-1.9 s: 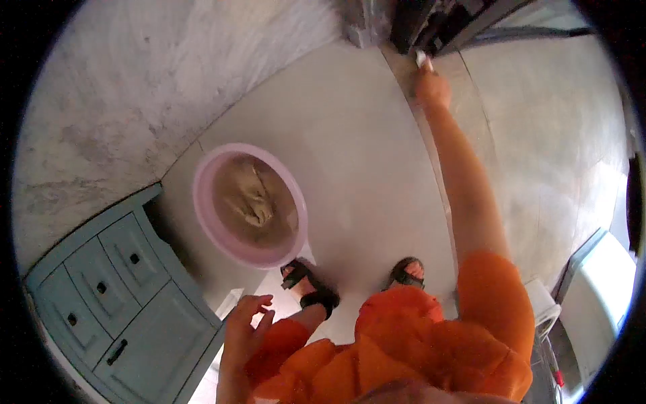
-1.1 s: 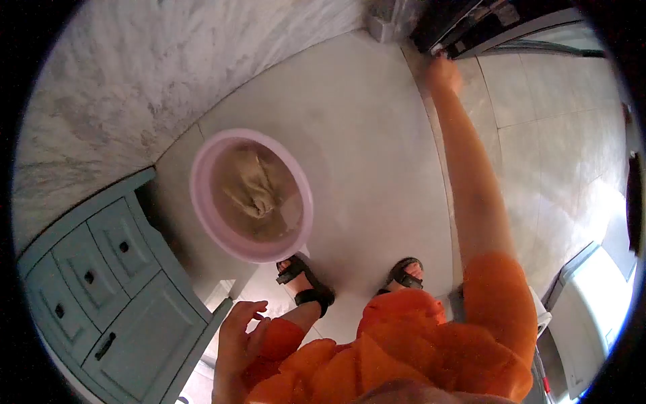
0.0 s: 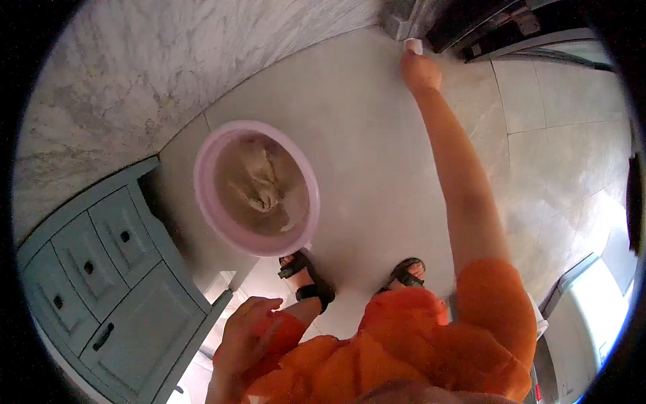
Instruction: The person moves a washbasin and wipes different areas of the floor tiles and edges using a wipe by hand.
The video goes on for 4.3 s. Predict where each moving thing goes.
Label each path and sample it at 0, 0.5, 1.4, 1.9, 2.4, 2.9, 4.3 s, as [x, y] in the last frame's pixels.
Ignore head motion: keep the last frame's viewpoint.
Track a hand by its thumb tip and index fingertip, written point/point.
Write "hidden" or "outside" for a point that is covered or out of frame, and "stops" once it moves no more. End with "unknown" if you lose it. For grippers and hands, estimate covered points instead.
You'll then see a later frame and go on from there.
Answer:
white wipe: [413, 46] [422, 47] [438, 100] [422, 52] [406, 46] [383, 41] [344, 74]
left hand: [277, 322]/[277, 304] [292, 327]/[291, 306] [272, 317]/[274, 298] [269, 330]/[268, 308] unknown
right hand: [407, 55]/[416, 51] [417, 56]/[417, 62] [422, 123]/[439, 100] [394, 67]/[420, 50] [366, 56]/[397, 43] [363, 57]/[380, 41] [334, 106]/[340, 79]

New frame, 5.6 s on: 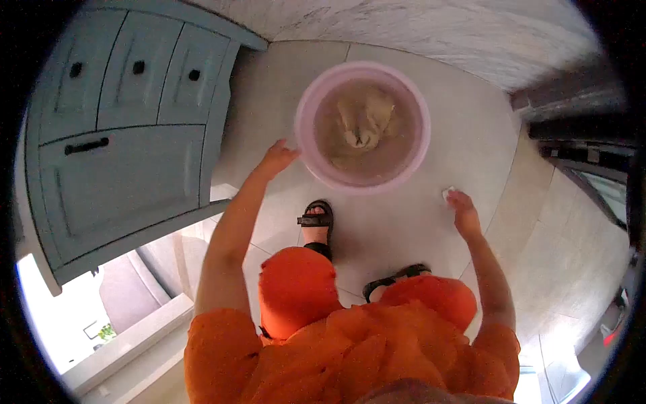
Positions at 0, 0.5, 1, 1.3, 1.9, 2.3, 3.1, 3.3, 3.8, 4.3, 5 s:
pink plastic washbasin: [362, 127] [346, 129] [285, 161] [266, 176] [262, 183] [262, 175] stops
white wipe: [449, 195] [419, 152] [343, 164] [311, 177] [473, 207] [466, 155] [436, 94] [510, 109] [506, 92] [452, 64] [397, 47]
left hand: [298, 151]/[285, 140] [299, 118]/[296, 118] [240, 159]/[240, 158] [226, 179]/[226, 179] [222, 177]/[212, 173] [300, 143]/[299, 128] [345, 112]/[328, 87] [349, 121]/[319, 90] [350, 121]/[319, 89] [351, 120]/[319, 90] [413, 68]/[406, 50]
right hand: [453, 208]/[449, 193] [417, 146]/[418, 137] [333, 168]/[340, 158] [303, 178]/[310, 169] [458, 194]/[475, 203] [443, 161]/[464, 152] [420, 113]/[436, 95] [489, 107]/[511, 109] [479, 79]/[500, 85] [422, 59]/[451, 62] [438, 140]/[454, 124]

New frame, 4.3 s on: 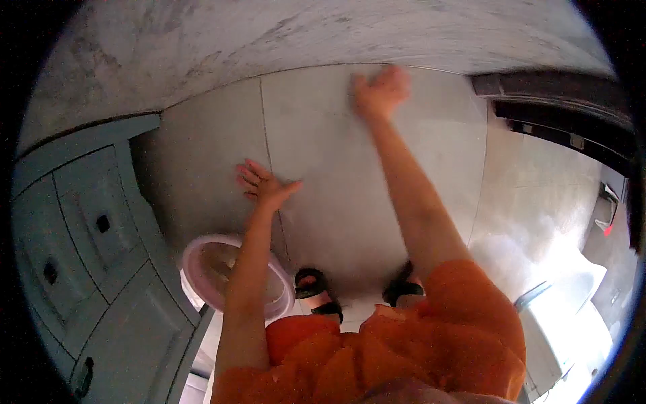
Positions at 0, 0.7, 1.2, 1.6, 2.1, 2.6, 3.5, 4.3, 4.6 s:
white wipe: [397, 72] [323, 72] [274, 81] [171, 119] [162, 117] [166, 115] [150, 139] [162, 128] [173, 123]
left hand: [300, 183]/[247, 162] [352, 95]/[336, 73] [314, 92]/[284, 78] [192, 118]/[181, 111] [181, 120]/[166, 115] [191, 122]/[175, 114] [152, 142]/[146, 133] [168, 130]/[160, 126] [181, 135]/[170, 126]
right hand: [357, 75]/[394, 68] [404, 169]/[417, 146] unknown

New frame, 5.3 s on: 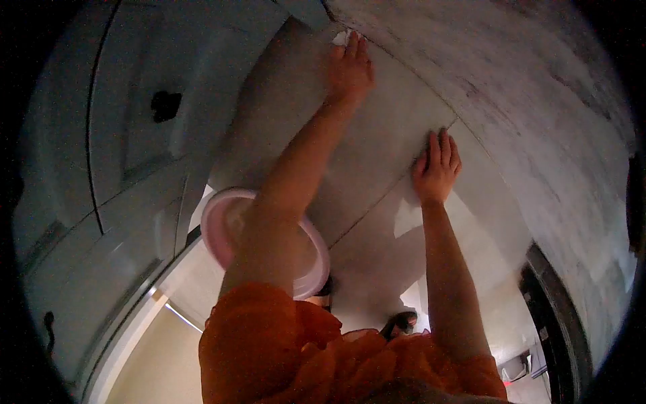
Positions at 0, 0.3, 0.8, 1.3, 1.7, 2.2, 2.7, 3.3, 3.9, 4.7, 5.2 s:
white wipe: [344, 38] [368, 50] [323, 84] hidden hidden hidden [312, 50] [442, 234] [509, 227] [459, 225] [366, 166]
left hand: [357, 58]/[355, 38] [378, 82]/[378, 59] [330, 105]/[328, 83] [284, 15]/[280, 3] [306, 38]/[307, 21] [272, 81]/[261, 66] [345, 75]/[326, 49] [427, 229]/[443, 205] [313, 278]/[321, 270] [240, 337]/[241, 326] [224, 259]/[212, 247]
right hand: [425, 154]/[434, 131] [430, 157]/[438, 135] [429, 155]/[438, 133] [428, 154]/[435, 131] [435, 155]/[443, 133] [434, 158]/[443, 134] [424, 151]/[430, 130] [451, 252]/[462, 240] [498, 223]/[505, 226] [462, 249]/[466, 241] [361, 197]/[362, 189]

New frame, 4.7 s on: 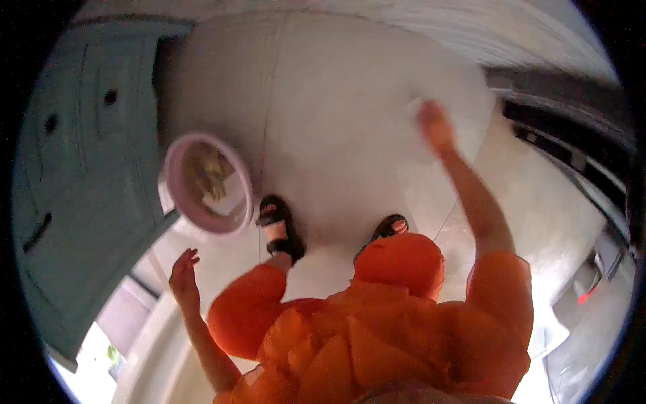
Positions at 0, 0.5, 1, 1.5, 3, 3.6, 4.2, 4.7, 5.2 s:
pink plastic washbasin: [209, 183] [209, 183] [194, 183] [199, 192] [180, 241] stops
white wipe: [417, 106] [286, 92] [267, 120] [301, 137] [301, 137] [296, 131] [226, 134] [198, 119] [190, 135]
left hand: [188, 261]/[189, 250] [204, 227]/[195, 223] [195, 200]/[193, 197] [205, 217]/[204, 219] [173, 253]/[173, 252] [174, 248]/[171, 238] [204, 273]/[198, 260] [156, 285]/[152, 275] [140, 275]/[143, 268]
right hand: [424, 119]/[420, 107] [272, 105]/[272, 100] [217, 148]/[223, 133] [216, 147]/[220, 131] [182, 233]/[183, 226] [287, 148]/[283, 135] [224, 146]/[217, 135] [191, 133]/[189, 125] [172, 107]/[174, 101]

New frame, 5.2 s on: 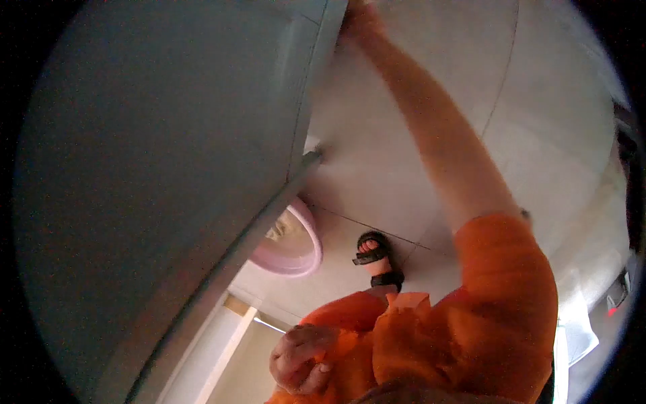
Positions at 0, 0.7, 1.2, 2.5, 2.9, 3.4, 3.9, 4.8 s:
white wipe: [338, 70] [316, 99] hidden hidden hidden outside outside [394, 85]
left hand: [334, 365]/[324, 340] [369, 250]/[369, 216] [312, 54]/[291, 45] unknown
right hand: [349, 10]/[342, 6] [318, 114]/[299, 105] [483, 43]/[483, 21] [471, 28]/[467, 4] [474, 25]/[470, 2] [480, 23]/[477, 3] [479, 27]/[476, 5] [474, 35]/[473, 13]

